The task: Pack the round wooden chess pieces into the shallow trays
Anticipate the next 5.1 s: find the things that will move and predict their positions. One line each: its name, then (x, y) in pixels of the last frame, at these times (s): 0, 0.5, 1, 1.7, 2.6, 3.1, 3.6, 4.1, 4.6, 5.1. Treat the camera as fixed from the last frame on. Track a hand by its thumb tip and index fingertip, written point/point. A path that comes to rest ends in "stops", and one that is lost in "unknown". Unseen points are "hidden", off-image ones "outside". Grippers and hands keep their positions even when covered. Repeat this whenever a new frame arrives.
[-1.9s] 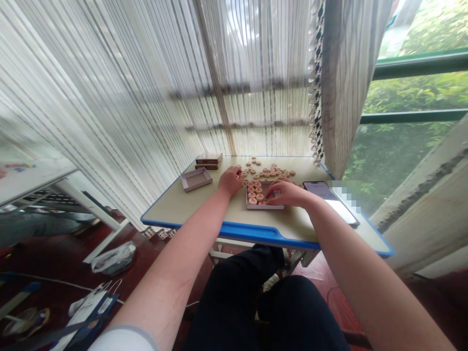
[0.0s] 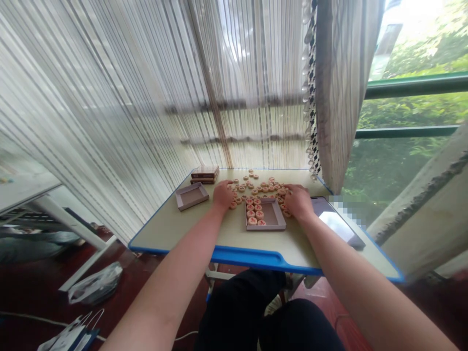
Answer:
round wooden chess piece: hidden hidden hidden (280, 193) (268, 206) (269, 215) (262, 222) (262, 221) (263, 229) (263, 229)
left hand: (228, 191)/(234, 184) (229, 192)/(235, 186) (229, 192)/(235, 187) (229, 192)/(235, 187) (227, 191)/(233, 186) (227, 189)/(232, 186) (225, 189)/(230, 186) (223, 190)/(228, 185) (233, 207)/(238, 205) (238, 207)/(240, 204)
right hand: (289, 193)/(284, 187) (285, 192)/(282, 189) (293, 192)/(292, 191) (281, 193)/(280, 194) (270, 206)/(267, 203) (272, 214)/(269, 211) (265, 226)/(264, 221) (265, 220)/(262, 218) (276, 197)/(273, 193) (283, 195)/(278, 190)

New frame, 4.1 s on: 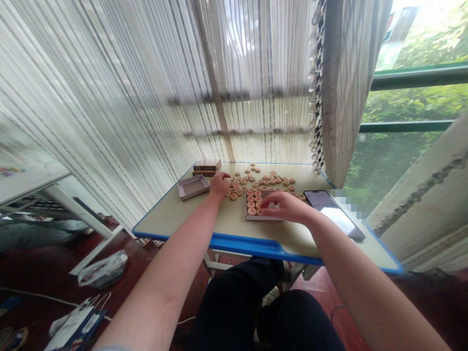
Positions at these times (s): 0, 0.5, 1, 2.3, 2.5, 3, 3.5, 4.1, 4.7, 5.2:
round wooden chess piece: hidden hidden hidden hidden hidden hidden hidden hidden (243, 186) (253, 182)
left hand: (224, 182)/(229, 178) (233, 199)/(239, 197) (239, 198)/(241, 195) (228, 184)/(233, 180) (238, 183)/(242, 178) (244, 186)/(246, 184) (243, 186)/(245, 186) (242, 185)/(244, 183) (245, 185)/(244, 185) (256, 184)/(255, 178)
right hand: (264, 210)/(262, 208) (277, 189)/(274, 185) (284, 188)/(279, 183) (278, 196)/(271, 193) (279, 197)/(271, 193) (276, 189)/(273, 189) (275, 194)/(269, 192) (274, 193)/(269, 192) (272, 192)/(269, 191) (269, 191)/(265, 182)

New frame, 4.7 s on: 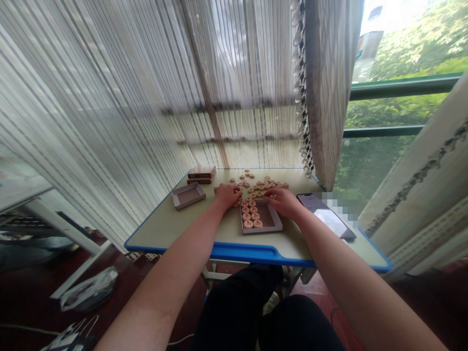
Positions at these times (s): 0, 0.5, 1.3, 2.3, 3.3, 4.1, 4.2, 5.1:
round wooden chess piece: (238, 192) (248, 188) (267, 207) stops
round wooden chess piece: hidden hidden hidden hidden (235, 189) (253, 192) (259, 193) (267, 209)
left hand: (240, 192)/(239, 191) (251, 190)/(249, 184) (241, 188)/(240, 185) (235, 193)/(238, 192) (236, 195)/(237, 188) (254, 197)/(249, 179) (252, 191)/(245, 175) (232, 185)/(231, 176)
right hand: (267, 197)/(263, 196) (263, 196)/(260, 188) (267, 211)/(266, 207) (267, 205)/(267, 204) (266, 198)/(266, 198) (257, 198)/(255, 190) (260, 196)/(257, 190) (269, 215)/(267, 212)

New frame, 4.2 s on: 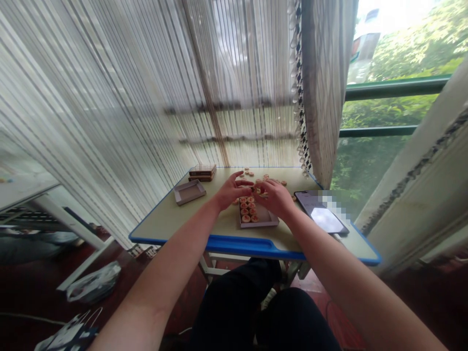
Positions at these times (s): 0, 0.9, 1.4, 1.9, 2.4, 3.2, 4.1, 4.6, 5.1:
round wooden chess piece: (257, 190) (264, 205) (265, 204) (267, 207) (267, 207) hidden hidden hidden hidden
round wooden chess piece: hidden hidden hidden (273, 179) (272, 179) (266, 197) (263, 201) stops
left hand: (249, 187)/(244, 172) (231, 182)/(230, 174) (234, 183)/(233, 176) (234, 185)/(236, 177) (235, 185)/(238, 178) (233, 188)/(236, 180) (234, 188)/(236, 184) stops
right hand: (257, 192)/(255, 187) (266, 211)/(264, 208) (267, 207)/(265, 205) (273, 181)/(271, 179) (269, 177)/(269, 174) (265, 199)/(264, 193) (263, 200)/(263, 199) (266, 207)/(267, 206) (265, 207)/(265, 206)

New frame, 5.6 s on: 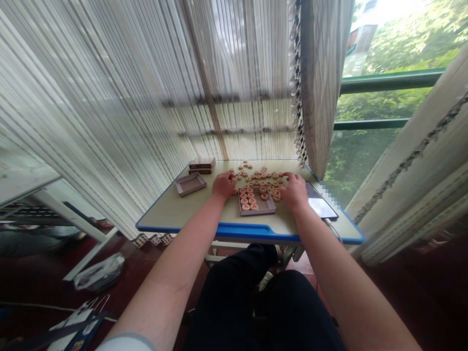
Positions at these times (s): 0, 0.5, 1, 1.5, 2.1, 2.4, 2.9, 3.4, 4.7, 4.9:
left hand: (232, 179)/(233, 177) (230, 180)/(229, 176) (230, 181)/(231, 179) (239, 182)/(241, 182) (234, 183)/(240, 180) (235, 182)/(242, 178) (237, 181)/(238, 178) (235, 178)/(236, 180) (249, 177)/(251, 184) (244, 173)/(243, 180)
right hand: (282, 184)/(282, 175) (278, 187)/(277, 182) (275, 189)/(270, 188) stops

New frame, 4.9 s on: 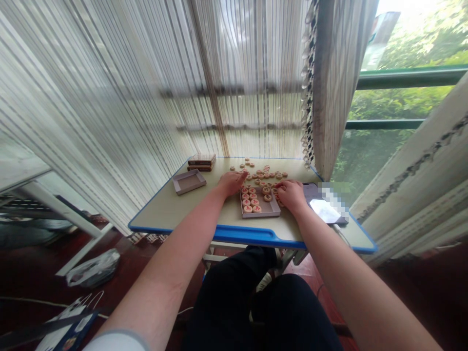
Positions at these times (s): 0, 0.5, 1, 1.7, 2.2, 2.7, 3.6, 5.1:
round wooden chess piece: hidden hidden (258, 179) (267, 195) (266, 195) (266, 195) (266, 191) (266, 191)
right hand: (281, 188)/(276, 187) (278, 185)/(274, 183) (256, 182)/(259, 180) (271, 198)/(270, 195) (271, 200)/(267, 196) (269, 197)/(267, 196) (275, 190)/(273, 190) (276, 190)/(273, 188)

